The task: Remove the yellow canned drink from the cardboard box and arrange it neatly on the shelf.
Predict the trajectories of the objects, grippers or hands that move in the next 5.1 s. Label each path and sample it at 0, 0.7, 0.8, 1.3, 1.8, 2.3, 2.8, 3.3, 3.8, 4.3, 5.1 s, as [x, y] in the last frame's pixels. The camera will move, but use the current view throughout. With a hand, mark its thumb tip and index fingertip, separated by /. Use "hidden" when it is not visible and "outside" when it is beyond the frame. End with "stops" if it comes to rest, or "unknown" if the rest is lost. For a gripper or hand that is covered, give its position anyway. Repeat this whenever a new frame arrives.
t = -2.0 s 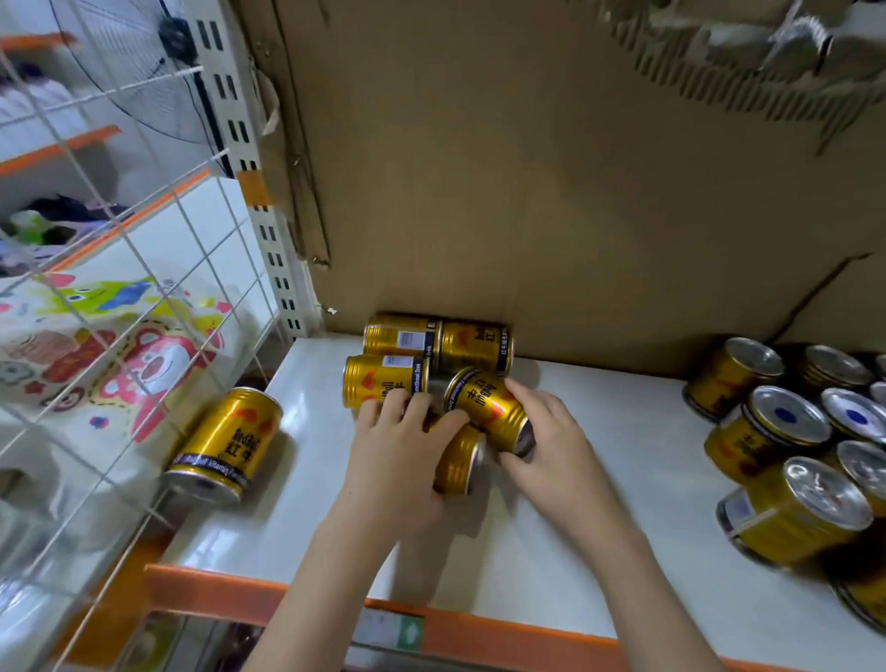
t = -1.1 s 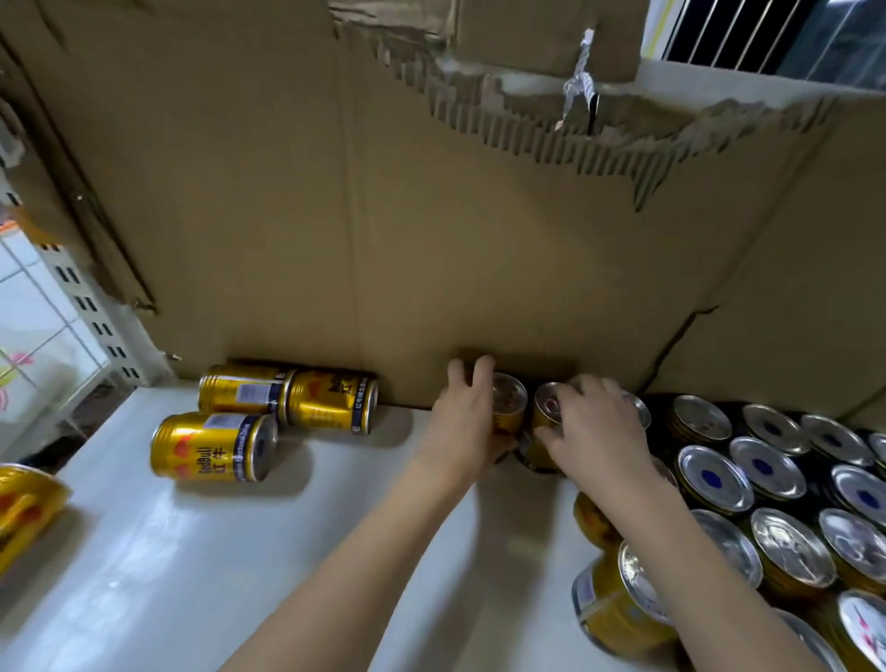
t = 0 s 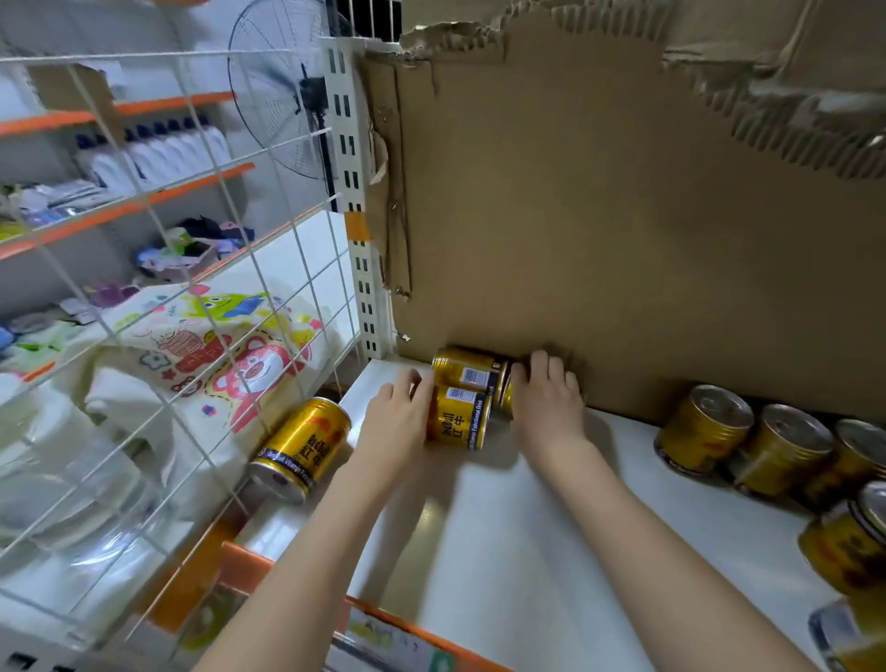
yellow drink can: [451, 416] [575, 468] [624, 479] [760, 483] [744, 474] stops
yellow drink can: [468, 371] [468, 371] [468, 371] [468, 371] [468, 371] [463, 374] [456, 391] [618, 503] outside outside outside
yellow drink can: [518, 388] [693, 523] [736, 540] [806, 552] stops
yellow drink can: [300, 448] [300, 448] [300, 448] [300, 448] [300, 448] [300, 448] [299, 473] [521, 444] [759, 570] [732, 570] [732, 570]
left hand: [424, 433]/[432, 368] [587, 502]/[586, 433] [635, 509]/[637, 440] [765, 527]/[761, 434] [580, 479]/[577, 441] [375, 419]/[348, 384] [360, 440]/[341, 406] [545, 458]/[536, 401] [825, 618]/[810, 519] outside/[764, 586] outside
right hand: [524, 390]/[521, 365] [659, 519]/[712, 459] [697, 524]/[763, 468] [775, 535]/[853, 471] [660, 455]/[680, 422] [449, 391]/[459, 349] [440, 431]/[454, 388] [584, 511]/[632, 447] outside outside outside

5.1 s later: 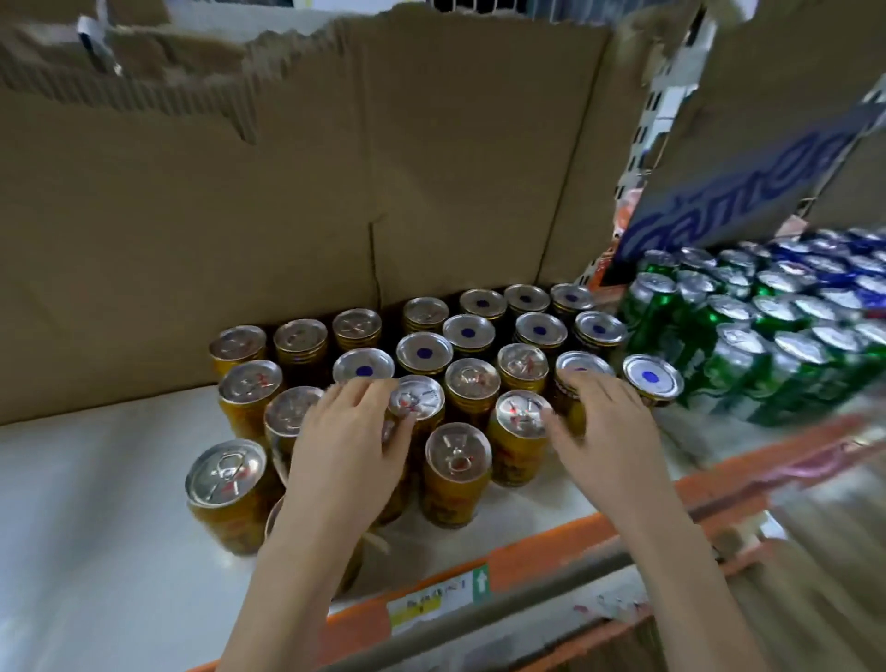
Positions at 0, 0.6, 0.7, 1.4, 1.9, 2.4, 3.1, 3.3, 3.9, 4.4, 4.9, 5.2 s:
yellow drink can: [526, 303] [526, 303] [526, 303] [521, 295] [579, 241] [573, 289] [574, 295] [578, 275] [591, 295] [602, 296] [590, 293] [573, 262]
yellow drink can: [572, 303] [572, 303] [572, 303] [575, 298] [638, 244] [639, 298] [620, 301] [653, 280] [644, 277] [631, 287] [633, 283] [618, 249]
left hand: [410, 416]/[396, 379] [543, 300]/[526, 260] [555, 292]/[539, 259] [540, 314]/[523, 280] [599, 258]/[570, 199] [599, 299]/[536, 241] [609, 320]/[545, 272] [607, 308]/[544, 246] [610, 309]/[583, 238] [641, 299]/[568, 235] [615, 292]/[569, 240] [591, 270]/[565, 215]
right hand: [543, 417]/[559, 380] [583, 310]/[587, 284] [581, 297]/[580, 270] [563, 309]/[557, 281] [617, 251]/[620, 195] [629, 330]/[645, 282] [607, 318]/[608, 258] [632, 292]/[643, 222] [625, 287]/[629, 236] [615, 282]/[607, 230] [618, 276]/[603, 246] [609, 249]/[600, 208]

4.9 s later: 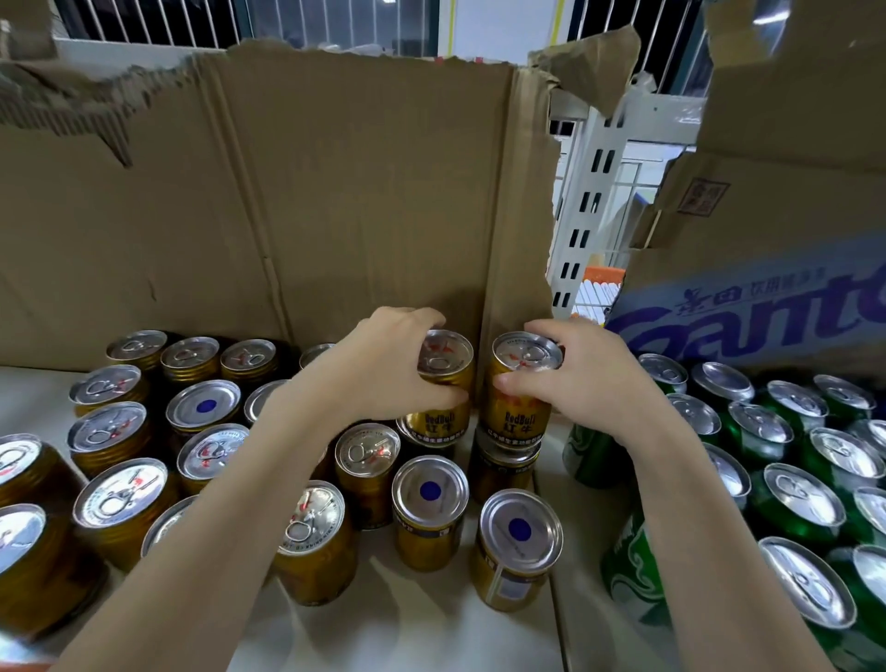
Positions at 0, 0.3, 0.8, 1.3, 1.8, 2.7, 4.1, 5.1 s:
yellow drink can: [440, 387] [455, 343] [452, 358] [451, 375] stops
yellow drink can: [521, 388] [521, 340] [503, 364] [495, 383] stops
yellow drink can: [426, 443] [426, 443] [426, 443] [426, 443] [426, 443] [437, 412] [319, 411] [443, 390]
yellow drink can: [504, 464] [504, 464] [504, 464] [504, 464] [504, 464] [502, 439] [426, 418] [519, 417]
left hand: [474, 395]/[456, 315] [476, 357]/[479, 284] [469, 379]/[452, 342] [455, 388]/[439, 371] [450, 383]/[440, 370] [455, 433]/[428, 396] [377, 462]/[283, 392] [477, 401]/[459, 350]
right hand: [487, 374]/[510, 331] [500, 337]/[518, 284] [482, 375]/[496, 340] [499, 392]/[499, 357] [500, 392]/[508, 355] [477, 458]/[510, 410] [385, 485]/[428, 408] [475, 412]/[512, 373]

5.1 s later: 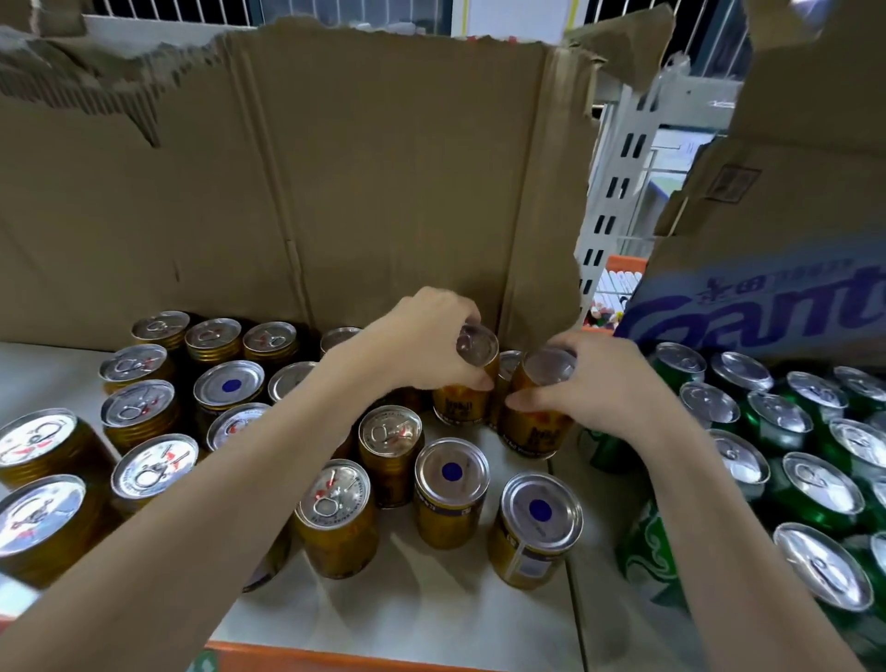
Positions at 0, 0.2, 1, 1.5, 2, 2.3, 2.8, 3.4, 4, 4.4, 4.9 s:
yellow drink can: [465, 374] [460, 390] [463, 403] [465, 401] [457, 404] stops
yellow drink can: [540, 402] [518, 415] [515, 422] [516, 414] stops
yellow drink can: [450, 492] [450, 492] [450, 492] [450, 492] [450, 492] [461, 482] [454, 477] [491, 525] [468, 514] [446, 498] [452, 495]
yellow drink can: [534, 529] [534, 529] [534, 529] [534, 529] [534, 529] [536, 522] [536, 516] [566, 494] [558, 496] [534, 500] [529, 511]
left hand: [500, 385]/[481, 334] [487, 414]/[465, 364] [485, 427]/[457, 385] [490, 425]/[460, 381] [505, 458]/[472, 385] [492, 512]/[459, 410] [474, 529]/[414, 467] [452, 484]/[438, 462] [500, 547]/[449, 458] [453, 523]/[475, 448] [493, 515]/[459, 423]
right hand: [499, 395]/[534, 358] [478, 422]/[508, 370] [506, 430]/[516, 379] [514, 422]/[519, 392] [522, 437]/[541, 398] [509, 546]/[557, 453] [492, 586]/[521, 515] [519, 547]/[569, 492] [528, 540]/[597, 479] [551, 528]/[514, 431] [500, 524]/[528, 436]

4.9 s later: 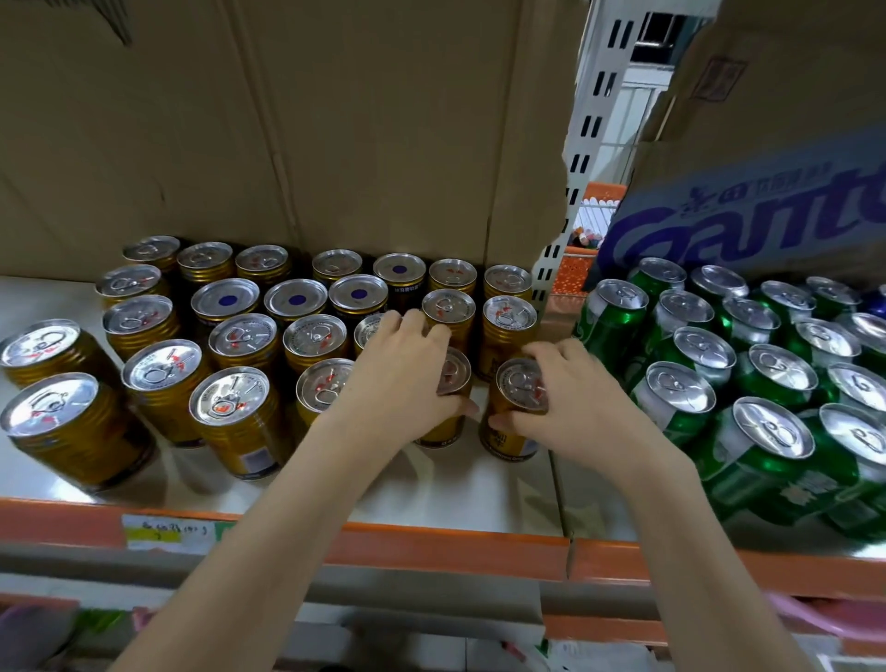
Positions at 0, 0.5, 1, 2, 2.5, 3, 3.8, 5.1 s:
yellow drink can: [443, 395] [442, 395] [442, 390] [449, 376] [445, 370] stops
yellow drink can: [515, 407] [505, 403] [503, 396] [503, 378] [503, 374] [510, 368] stops
yellow drink can: [330, 399] [330, 399] [330, 399] [330, 399] [330, 399] [330, 399] [352, 419] [504, 435]
yellow drink can: [239, 420] [239, 420] [239, 420] [239, 420] [239, 420] [254, 417] [255, 423] [379, 421]
left hand: [480, 404]/[448, 328] [446, 395]/[478, 345] [440, 386]/[484, 355] [447, 373]/[482, 332] [431, 379]/[465, 334] [264, 427]/[253, 375] [260, 466]/[251, 396] [401, 456]/[359, 356]
right hand: [487, 411]/[514, 337] [498, 411]/[494, 332] [495, 413]/[490, 349] [498, 381]/[492, 316] [487, 398]/[486, 333] [343, 435]/[374, 380] [302, 472]/[374, 407] [490, 442]/[513, 357]

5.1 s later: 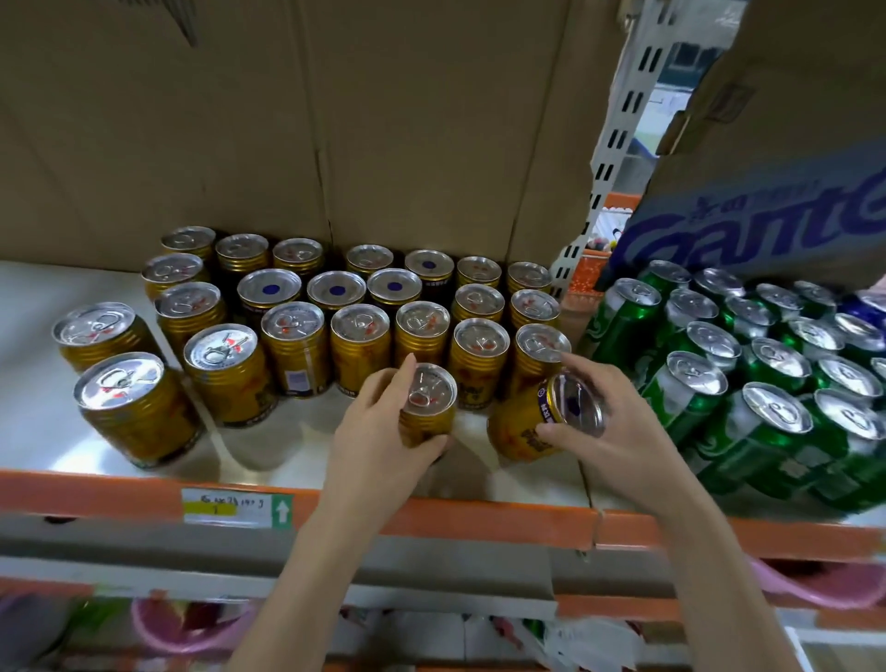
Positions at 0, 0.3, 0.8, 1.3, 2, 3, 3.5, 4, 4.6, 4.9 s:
yellow drink can: [545, 416] [528, 430] [511, 431] [551, 431] [551, 422] [539, 401] stops
yellow drink can: [425, 405] [434, 405] [421, 423] [453, 417] [479, 413] [477, 431] stops
yellow drink can: [360, 346] [360, 346] [360, 346] [360, 346] [360, 346] [368, 351] [369, 354] [360, 381] [318, 406] [317, 406]
yellow drink can: [421, 333] [421, 333] [421, 333] [421, 333] [421, 333] [418, 344] [420, 343] [416, 318] [393, 387] [394, 400]
left hand: [450, 435]/[411, 343] [475, 439]/[413, 368] [435, 452]/[397, 357] [475, 450]/[448, 367] [489, 441]/[459, 350] [371, 349]/[379, 281] [345, 386]/[369, 321] [377, 401]/[372, 329] [292, 418]/[294, 371] [302, 423]/[328, 331]
right hand: [536, 421]/[554, 345] [530, 456]/[536, 379] [485, 445]/[481, 370] [536, 448]/[544, 365] [537, 439]/[564, 361] [408, 339]/[405, 274] [407, 348]/[403, 285] [375, 312]/[397, 237] [366, 394]/[369, 310] [369, 410]/[366, 329]

